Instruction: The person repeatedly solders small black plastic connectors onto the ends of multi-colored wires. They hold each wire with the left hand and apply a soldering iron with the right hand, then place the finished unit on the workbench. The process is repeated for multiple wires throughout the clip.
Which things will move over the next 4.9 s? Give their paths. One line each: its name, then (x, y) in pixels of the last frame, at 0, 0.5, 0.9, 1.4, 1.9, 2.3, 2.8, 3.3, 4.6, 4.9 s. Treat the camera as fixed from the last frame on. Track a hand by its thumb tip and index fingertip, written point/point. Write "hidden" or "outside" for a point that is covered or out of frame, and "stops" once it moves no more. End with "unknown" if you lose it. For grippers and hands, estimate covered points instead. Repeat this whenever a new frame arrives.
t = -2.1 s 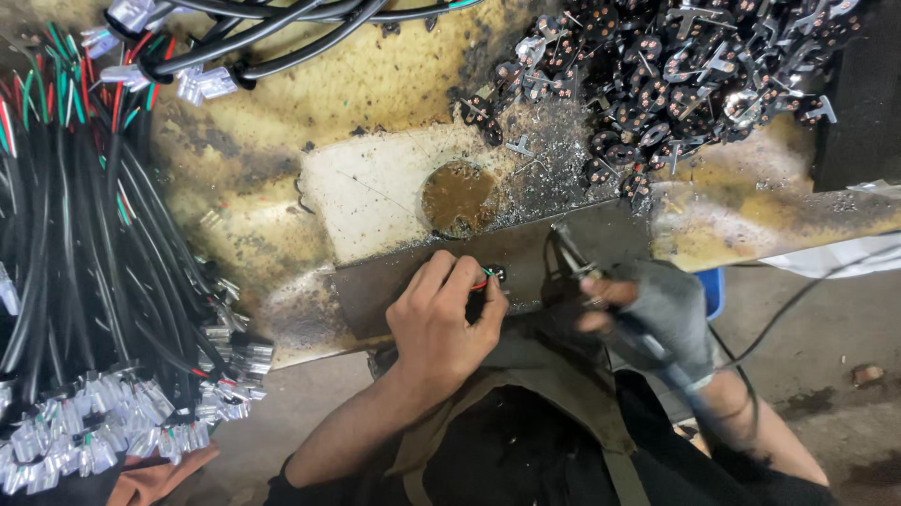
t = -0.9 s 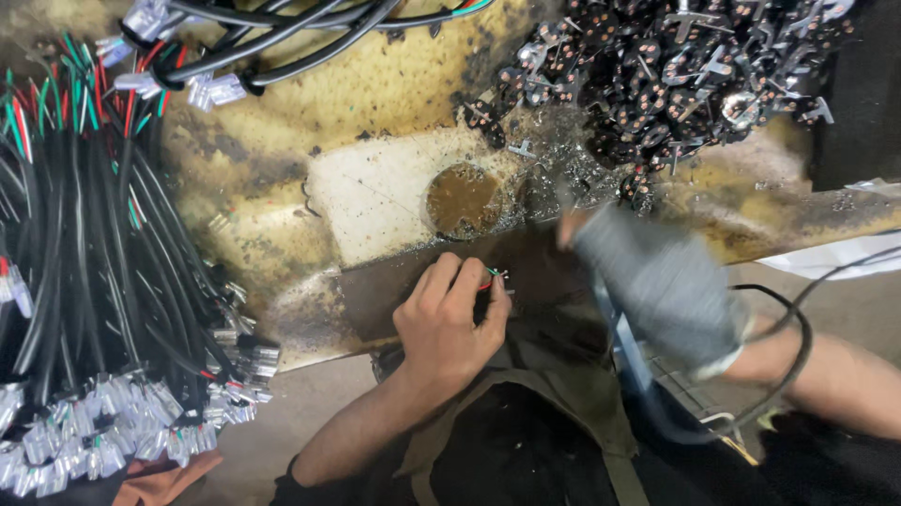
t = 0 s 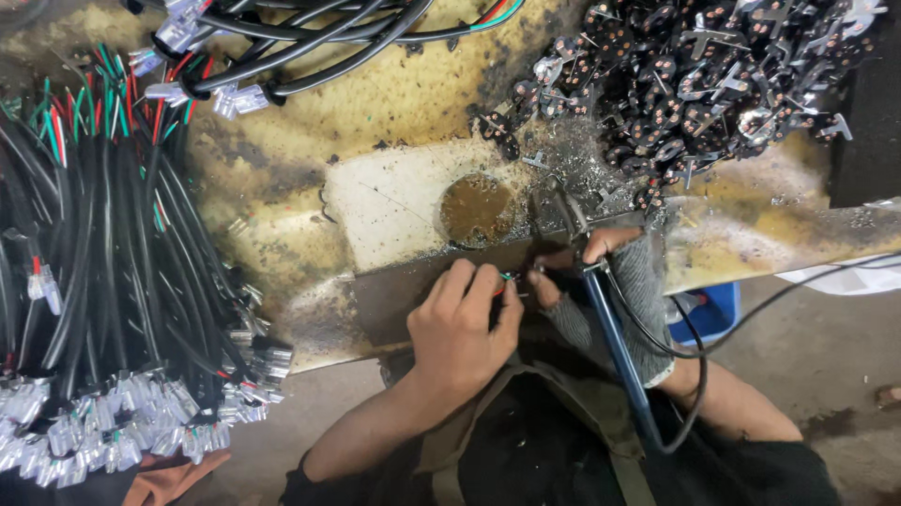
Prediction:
blue soldering iron: (598, 298) (550, 260) (509, 360) (526, 346) (603, 322) (567, 332) (557, 320) (567, 331) (549, 348) (595, 369)
black cable with colored wires: (498, 288) (448, 241) (369, 395) hidden hidden hidden hidden hidden hidden hidden
black cable with colored wires: hidden hidden hidden (156, 295) (493, 333) (460, 325) (468, 320) (452, 327) (451, 338) (449, 335)
small black connector: (512, 280) (464, 230) (424, 351) hidden hidden hidden hidden hidden hidden hidden
small black connector: (536, 267) (482, 237) (452, 335) (465, 314) (479, 292) stops
left hand: (501, 284)/(486, 288) (459, 244)/(444, 245) (389, 402)/(370, 384) (177, 320)/(178, 330) (421, 381)/(421, 366) (459, 337)/(458, 333) (461, 325)/(456, 314) (474, 324)/(466, 315) (481, 326)/(475, 321) (478, 322)/(467, 320)
right hand: (536, 265)/(576, 244) (495, 236)/(535, 216) (460, 332)/(495, 317) (483, 321)/(519, 304) (540, 303)/(579, 276) (494, 302)/(535, 277) (490, 313)/(525, 269) (500, 296)/(515, 291) (505, 343)/(528, 303) (543, 325)/(555, 316)

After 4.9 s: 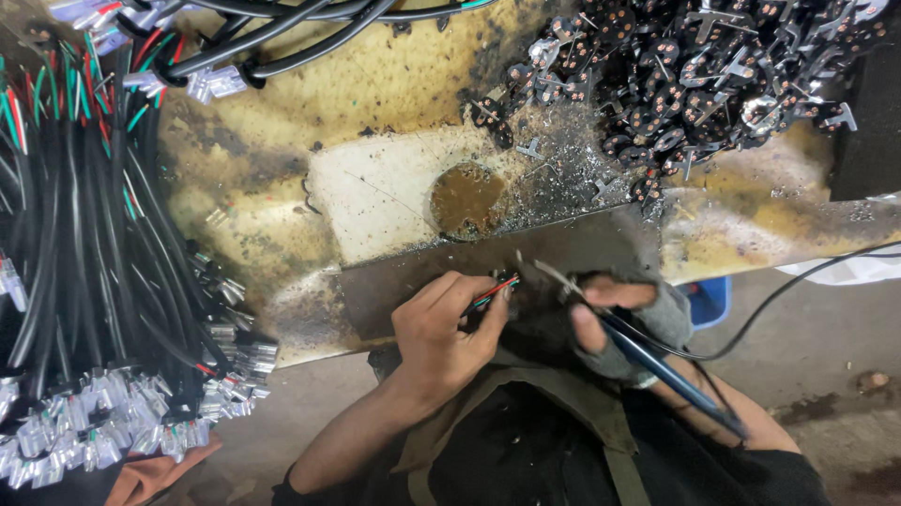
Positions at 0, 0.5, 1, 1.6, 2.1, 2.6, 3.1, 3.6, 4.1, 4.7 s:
blue soldering iron: (626, 342) (624, 356) (638, 335) (617, 347) (583, 318) (552, 278) (577, 281) (577, 283) (568, 315) (567, 321)
black cable with colored wires: (473, 305) (470, 287) (464, 269) (457, 263) (458, 259) (461, 261) (475, 260) (436, 263) (472, 280) (482, 303)
small black connector: (505, 278) (505, 278) (505, 278) (505, 278) (505, 278) (494, 266) (483, 254) (472, 241) (493, 275) (503, 281)
left hand: (505, 290)/(493, 289) (503, 278)/(490, 270) (492, 261)/(478, 256) (489, 254)/(474, 248) (487, 247)/(472, 244) (485, 260)/(470, 251) (486, 256)/(477, 242) (463, 228)/(452, 239) (485, 270)/(479, 277) (496, 307)/(491, 308)
right hand: (569, 297)/(584, 287) (565, 302)/(572, 307) (570, 299)/(573, 306) (568, 288)/(571, 289) (539, 308)/(527, 284) (513, 256)/(532, 258) (531, 241)/(546, 230) (510, 256)/(553, 236) (515, 311)/(543, 300) (539, 315)/(543, 308)

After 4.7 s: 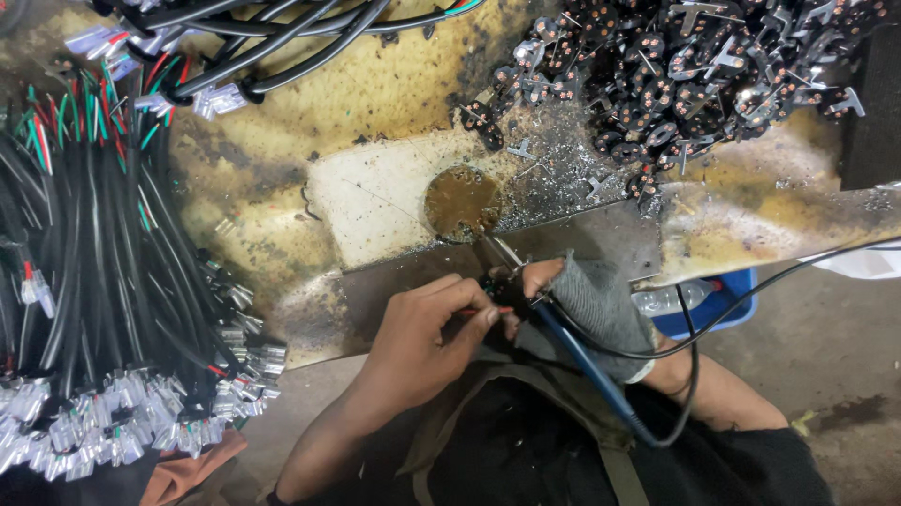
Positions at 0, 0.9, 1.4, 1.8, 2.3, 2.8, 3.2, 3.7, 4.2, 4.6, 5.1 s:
blue soldering iron: (555, 326) (614, 364) (616, 361) (630, 356) (620, 358) (594, 352) (648, 266) (609, 307) (583, 345) (571, 330) (584, 321)
black cable with colored wires: (472, 309) (477, 302) (475, 300) (474, 298) (474, 297) (473, 294) (475, 292) (477, 288) (478, 288) (463, 290) (436, 299)
small black connector: (496, 287) (498, 285) (496, 282) (494, 281) (493, 279) (492, 276) (496, 275) (496, 277) (496, 271) (478, 276) (454, 278)
small black connector: hidden hidden hidden hidden hidden hidden hidden hidden (584, 224) (567, 232) (547, 241)
left hand: (486, 313)/(481, 314) (497, 298)/(480, 305) (496, 292)/(477, 301) (493, 293)/(475, 297) (491, 289)/(471, 296) (491, 287)/(471, 293) (493, 283)/(474, 290) (493, 281)/(471, 289) (493, 280)/(473, 287) (476, 283)/(457, 293) (452, 289)/(435, 300)
right hand: (527, 321)/(532, 314) (561, 314)/(576, 319) (556, 324)/(562, 327) (574, 308)/(582, 306) (551, 329)/(567, 322) (546, 312)/(559, 299) (637, 208)/(635, 199) (597, 256)/(556, 215) (575, 277)/(529, 227) (536, 278)/(541, 252) (554, 239)/(567, 234)

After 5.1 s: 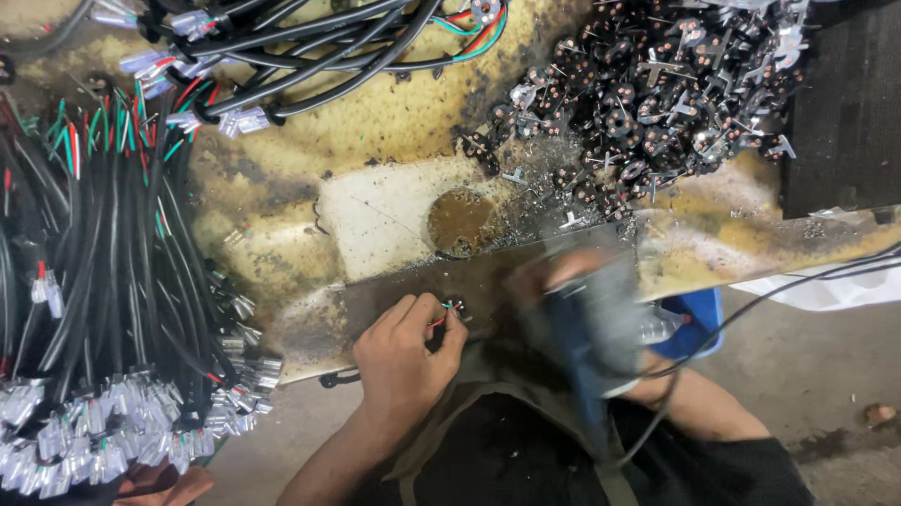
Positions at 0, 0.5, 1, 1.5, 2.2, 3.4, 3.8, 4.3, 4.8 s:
blue soldering iron: (574, 344) (579, 323) (572, 320) (576, 312) (607, 328) (594, 348) (594, 317) (600, 310) (592, 313)
black cable with colored wires: (436, 325) (491, 292) (465, 307) (326, 138) stops
black cable with colored wires: hidden hidden hidden (189, 248) (438, 352) (468, 315) (468, 326) (495, 326) (470, 322)
small black connector: (455, 305) (506, 280) (507, 280) (456, 71) stops
small black connector: (541, 271) (525, 278) (522, 276) (516, 267) (500, 298) stops
left hand: (454, 314)/(438, 324) (505, 287)/(488, 290) (488, 297)/(456, 271) (224, 259)/(196, 289) (370, 326)/(371, 322) (495, 302)/(489, 308) (494, 320)/(479, 311) (496, 321)/(493, 311) (499, 309)/(487, 308)
right hand: (546, 270)/(557, 266) (534, 287)/(579, 265) (523, 284)/(555, 284) (518, 284)/(556, 267) (551, 302)/(575, 279) (522, 331)/(572, 303) (519, 295)/(566, 266) (530, 311)/(566, 267) (522, 295)/(567, 268)

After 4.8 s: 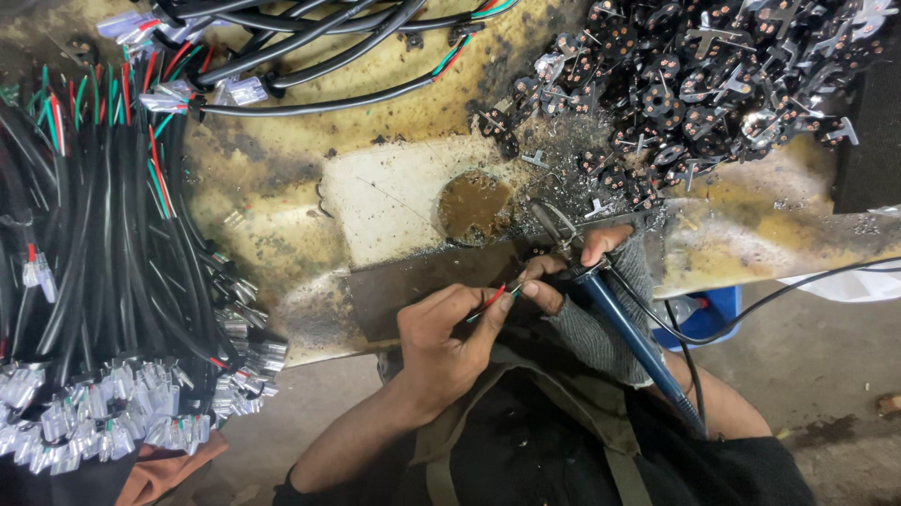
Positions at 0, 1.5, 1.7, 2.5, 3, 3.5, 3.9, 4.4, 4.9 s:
blue soldering iron: (608, 306) (627, 369) (630, 375) (626, 375) (624, 390) (601, 328) (576, 305) (590, 337) (602, 316)
left hand: (506, 300)/(494, 298) (504, 294)/(487, 297) (506, 295)/(484, 297) (502, 296)/(485, 297) (500, 293)/(482, 296) (501, 295)/(481, 297) (504, 299)/(481, 297) (505, 298)/(501, 281) (509, 295)/(501, 282)
right hand: (533, 284)/(584, 256) (579, 325)/(588, 316) (570, 328)/(591, 335) (576, 322)/(585, 324) (570, 338)/(578, 352) (553, 306)/(597, 239) (505, 281)/(546, 282) (556, 297)/(532, 302) (527, 284)/(556, 272)

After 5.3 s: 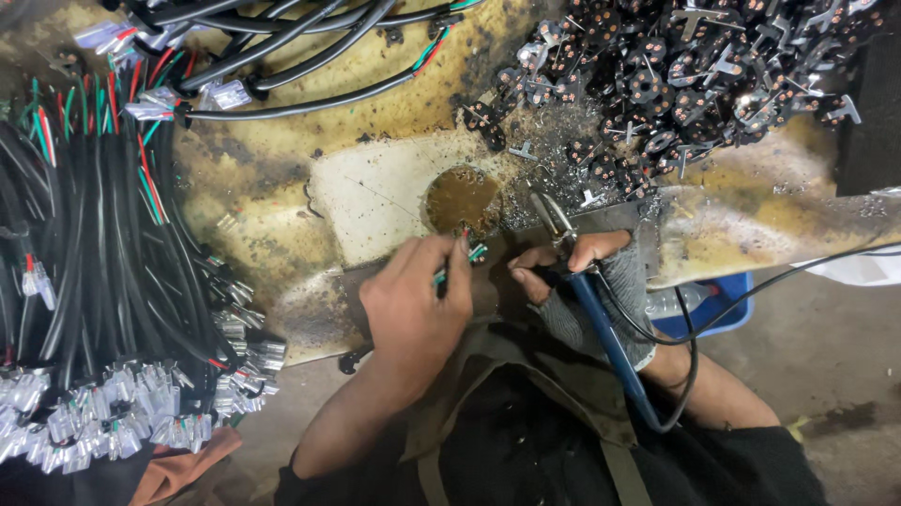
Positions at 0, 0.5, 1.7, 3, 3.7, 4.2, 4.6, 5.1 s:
blue soldering iron: (591, 305) (568, 336) (605, 352) (620, 373) (632, 365) (589, 359) (614, 239) (615, 308)
black cable with colored wires: (442, 278) (458, 311) (473, 299) stops
small black connector: (479, 253) (491, 287) stops
left hand: (463, 244)/(456, 248) (481, 289)/(473, 289) (492, 297)/(478, 294) stops
right hand: (525, 277)/(542, 261) (512, 318)/(542, 288) (552, 312)/(562, 292) (567, 324)/(570, 337) (568, 316)/(578, 325) (547, 327)/(560, 317) (607, 169)/(591, 155) (586, 266)/(577, 243)

